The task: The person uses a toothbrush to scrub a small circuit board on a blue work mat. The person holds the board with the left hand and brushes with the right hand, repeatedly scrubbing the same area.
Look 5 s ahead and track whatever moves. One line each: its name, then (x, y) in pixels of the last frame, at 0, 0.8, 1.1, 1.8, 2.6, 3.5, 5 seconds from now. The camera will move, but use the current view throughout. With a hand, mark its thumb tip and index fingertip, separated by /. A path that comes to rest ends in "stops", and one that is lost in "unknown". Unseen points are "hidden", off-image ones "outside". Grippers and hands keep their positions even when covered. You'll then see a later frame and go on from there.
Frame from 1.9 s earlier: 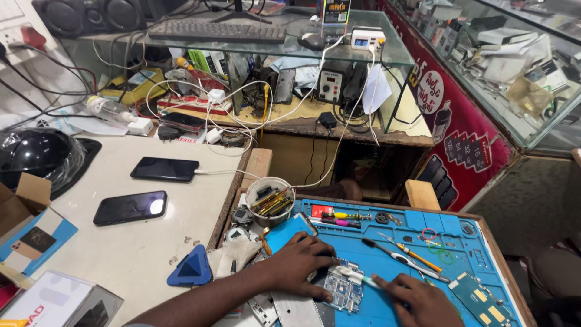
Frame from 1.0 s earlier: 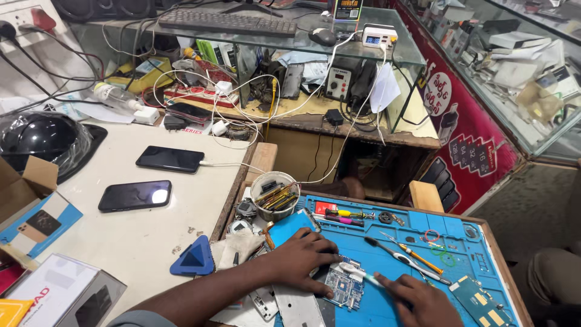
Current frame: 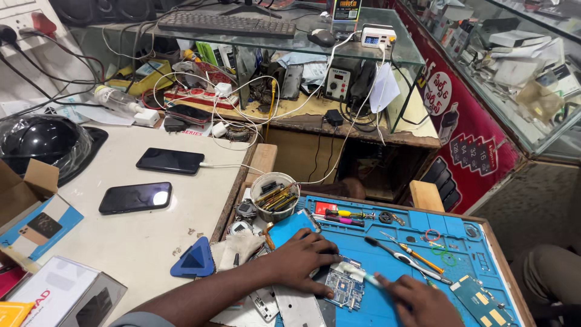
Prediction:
white and green toothbrush: (368, 277) (366, 277) (366, 273) (356, 278) (354, 295) (357, 284) (355, 284)
left hand: (330, 299)/(339, 259) (330, 298)/(338, 258) (330, 299)/(345, 248) (329, 303)/(353, 253) (330, 304)/(353, 255) (330, 303)/(353, 258) (331, 303)/(353, 261)
right hand: (398, 303)/(380, 282) (394, 301)/(373, 276) (393, 299)/(373, 269) (385, 307)/(362, 280) (390, 314)/(364, 292) (387, 310)/(363, 281) (384, 308)/(359, 280)

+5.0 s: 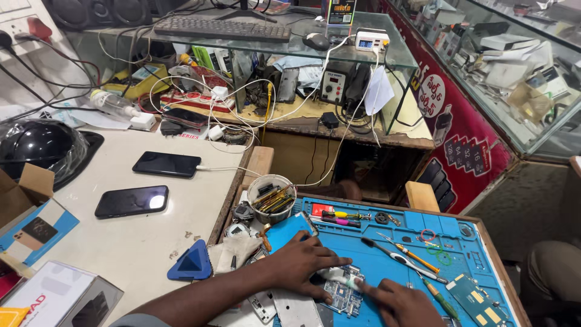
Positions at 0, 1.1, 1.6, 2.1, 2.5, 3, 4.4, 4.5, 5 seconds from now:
white and green toothbrush: (352, 284) (350, 288) (353, 287) (359, 278) (360, 277) (360, 276) (367, 300) (376, 278) (365, 298)
left hand: (328, 303)/(350, 261) (330, 293)/(331, 272) (329, 296)/(332, 269) (331, 295)/(334, 264) (329, 294)/(335, 265) (329, 293)/(335, 264) (327, 293)/(336, 268) (326, 292)/(335, 268) (326, 310)/(335, 266)
right hand: (381, 307)/(356, 280) (384, 310)/(358, 284) (385, 308)/(357, 281) (387, 302)/(364, 275) (389, 302)/(364, 273) (392, 304)/(366, 272) (389, 311)/(372, 294) (399, 294)/(386, 277) (390, 311)/(371, 291)

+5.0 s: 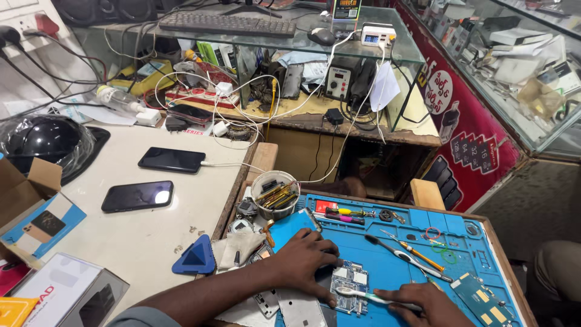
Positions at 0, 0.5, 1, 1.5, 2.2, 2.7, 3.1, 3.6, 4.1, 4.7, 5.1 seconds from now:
white and green toothbrush: (369, 296) (374, 283) (370, 290) (374, 280) (368, 286) (369, 285) (371, 285) (370, 282) (369, 289) (369, 286) (374, 279)
right hand: (393, 310)/(375, 290) (395, 299)/(377, 278) (396, 304)/(378, 283) (400, 299)/(379, 275) (400, 305)/(376, 279) (396, 303)/(375, 280) (394, 302)/(375, 280) (396, 301)/(375, 277) (394, 306)/(374, 283) (395, 304)/(375, 281) (403, 301)/(378, 274)

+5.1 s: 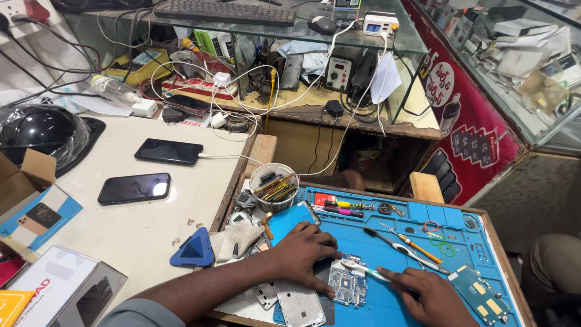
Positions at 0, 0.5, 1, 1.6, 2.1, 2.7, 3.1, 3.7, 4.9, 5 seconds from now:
white and green toothbrush: (372, 272) (370, 278) (368, 279) (369, 273) (377, 270) (375, 266) (368, 267) (371, 264) (365, 265) (360, 263)

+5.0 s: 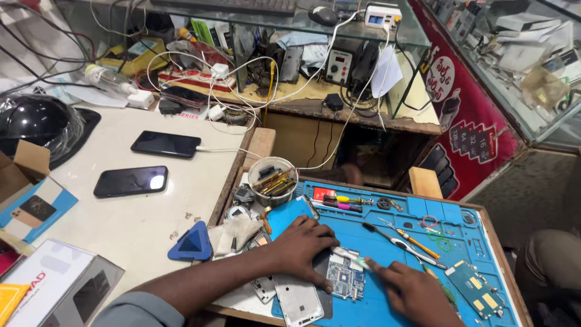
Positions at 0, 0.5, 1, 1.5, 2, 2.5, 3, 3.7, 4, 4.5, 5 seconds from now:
white and green toothbrush: (360, 261) (364, 262) (362, 266) (357, 289) (363, 284) (378, 271) (383, 271) (386, 279) (380, 282) (374, 284) (379, 266)
small blue circuit board with silver shields: (345, 275) (346, 278) (347, 278) (348, 277) (348, 276) (348, 276) (350, 273) (353, 258) (352, 257) (353, 259) (349, 275)
left hand: (327, 295)/(335, 245) (328, 297)/(336, 245) (328, 296)/(336, 246) (328, 296)/(336, 247) (329, 294)/(336, 247) (330, 294)/(337, 245) (329, 288)/(337, 245) (325, 265)/(334, 256) (321, 259)/(333, 255) (331, 275)/(334, 260) (334, 293)/(333, 265)
right hand: (391, 289)/(368, 258) (393, 292)/(372, 259) (392, 296)/(367, 262) (391, 307)/(358, 281) (397, 301)/(371, 280) (406, 293)/(390, 272) (407, 288)/(400, 280) (413, 294)/(403, 286) (402, 297)/(384, 275) (393, 295)/(397, 294) (400, 284)/(385, 260)

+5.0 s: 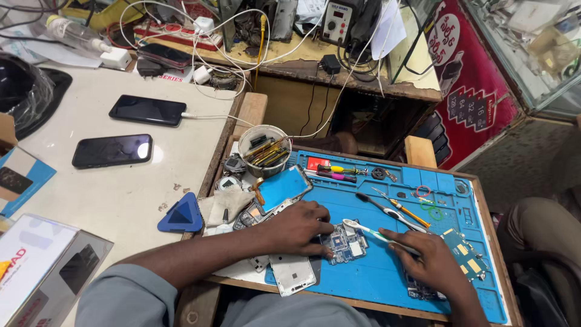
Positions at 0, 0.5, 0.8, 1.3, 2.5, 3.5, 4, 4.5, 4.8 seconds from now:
white and green toothbrush: (374, 233) (371, 235) (371, 234) (369, 237) (357, 237) (358, 237) (362, 232) (362, 232) (357, 234)
small blue circuit board with silver shields: (345, 243) (341, 246) (339, 245) (330, 261) (336, 261) stops
left hand: (330, 260)/(329, 233) (332, 263)/(329, 228) (326, 270)/(329, 224) (302, 272)/(335, 244) (314, 268)/(322, 253) stops
right hand: (394, 251)/(380, 228) (390, 250)/(378, 228) (388, 249)/(377, 228) (384, 251)/(375, 235) (380, 255)/(366, 235) (382, 256)/(365, 233) (385, 255)/(369, 227) (384, 253)/(370, 233) (381, 255)/(366, 232)

